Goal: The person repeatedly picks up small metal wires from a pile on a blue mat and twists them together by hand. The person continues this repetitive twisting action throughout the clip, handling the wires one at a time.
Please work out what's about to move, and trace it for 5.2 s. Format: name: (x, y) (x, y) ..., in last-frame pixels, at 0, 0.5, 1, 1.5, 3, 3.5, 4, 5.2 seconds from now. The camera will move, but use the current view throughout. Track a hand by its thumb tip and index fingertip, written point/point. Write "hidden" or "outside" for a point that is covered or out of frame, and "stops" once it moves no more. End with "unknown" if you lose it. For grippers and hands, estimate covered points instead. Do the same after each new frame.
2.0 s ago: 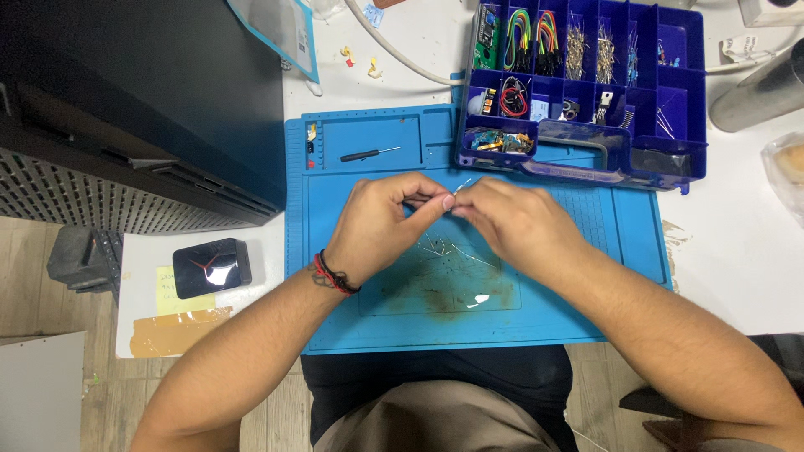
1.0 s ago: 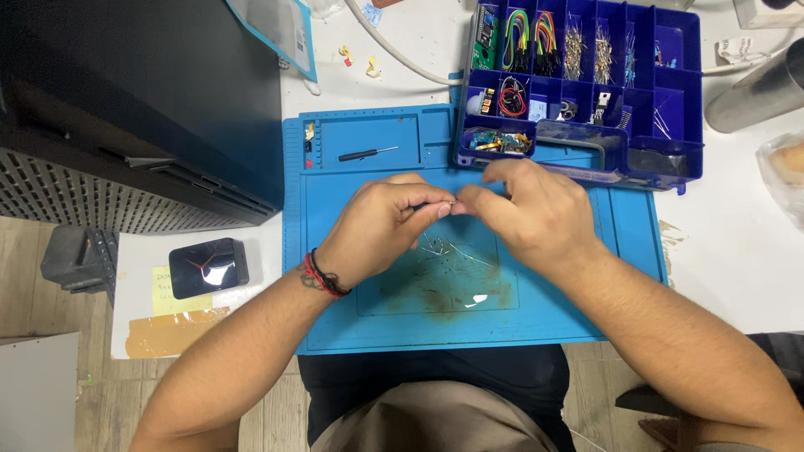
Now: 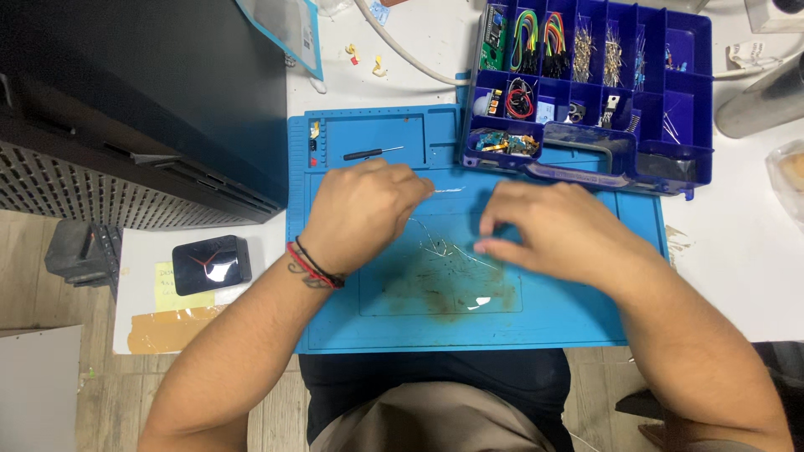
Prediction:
bunch of thin wire-lead resistors: (438, 191) (420, 222) (433, 185) (449, 178) (439, 164) (454, 183) (430, 154) (456, 187)
long thin wire-lead resistor: (471, 256) (465, 259) (456, 232) (444, 202) hidden hidden hidden hidden
left hand: (416, 191)/(423, 193) (396, 216)/(394, 228) (418, 183)/(418, 191) (449, 183)/(448, 174) (442, 169)/(451, 165) (458, 188)/(471, 182) (432, 164)/(443, 162) (453, 194)/(463, 191)
right hand: (486, 246)/(492, 238) (481, 263)/(490, 265) (483, 200)/(480, 175) (465, 195)/(471, 185) (452, 207)/(469, 191) (449, 208)/(472, 175) (450, 251)/(454, 247) (470, 192)/(467, 189)

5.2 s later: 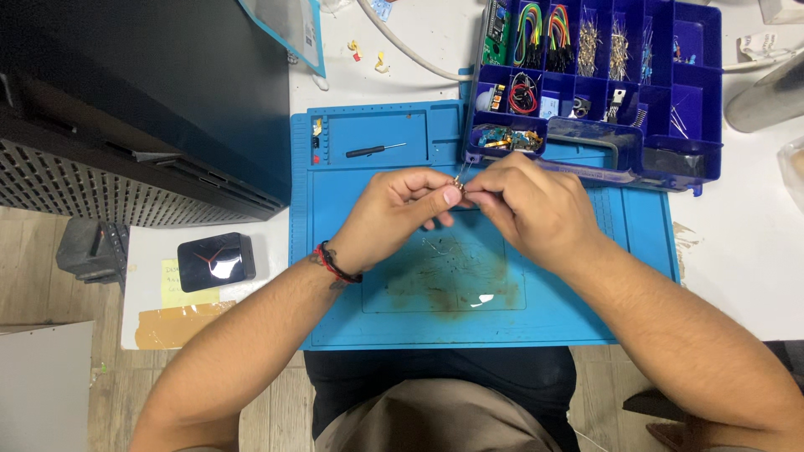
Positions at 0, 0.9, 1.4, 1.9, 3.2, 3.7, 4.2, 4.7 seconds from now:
bunch of thin wire-lead resistors: (459, 183) (446, 167) (430, 146) (451, 165) (448, 168) (451, 180) (456, 187) (464, 191)
left hand: (455, 191)/(465, 188) (436, 172)/(445, 166) (424, 155)/(428, 150) (438, 176)/(445, 171) (437, 179)/(444, 176) (439, 190)/(448, 190) (449, 196)/(458, 187) (453, 195)/(465, 186)
right hand: (473, 189)/(469, 186) (463, 199)/(501, 182) (439, 243)/(462, 253) (451, 245)/(450, 243) (446, 248)/(447, 251) (463, 203)/(475, 196) (469, 184)/(470, 149) (469, 193)/(462, 175)

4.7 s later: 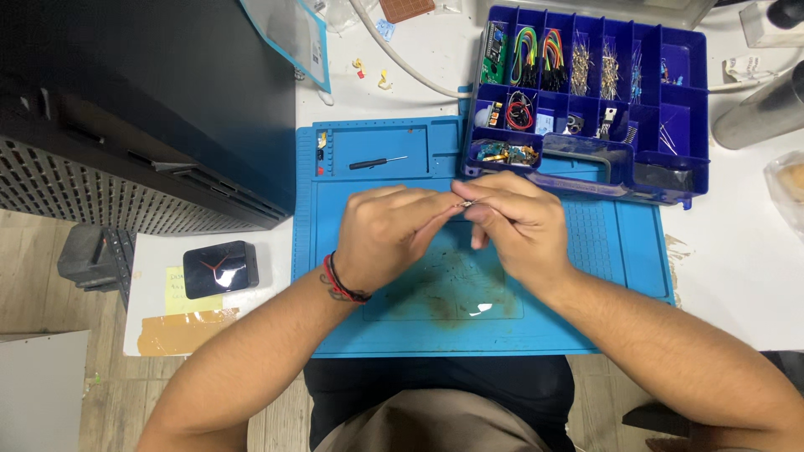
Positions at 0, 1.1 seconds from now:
bunch of thin wire-lead resistors: (464, 203) (578, 125)
right hand: (469, 205)/(462, 188) (593, 88)/(588, 94)

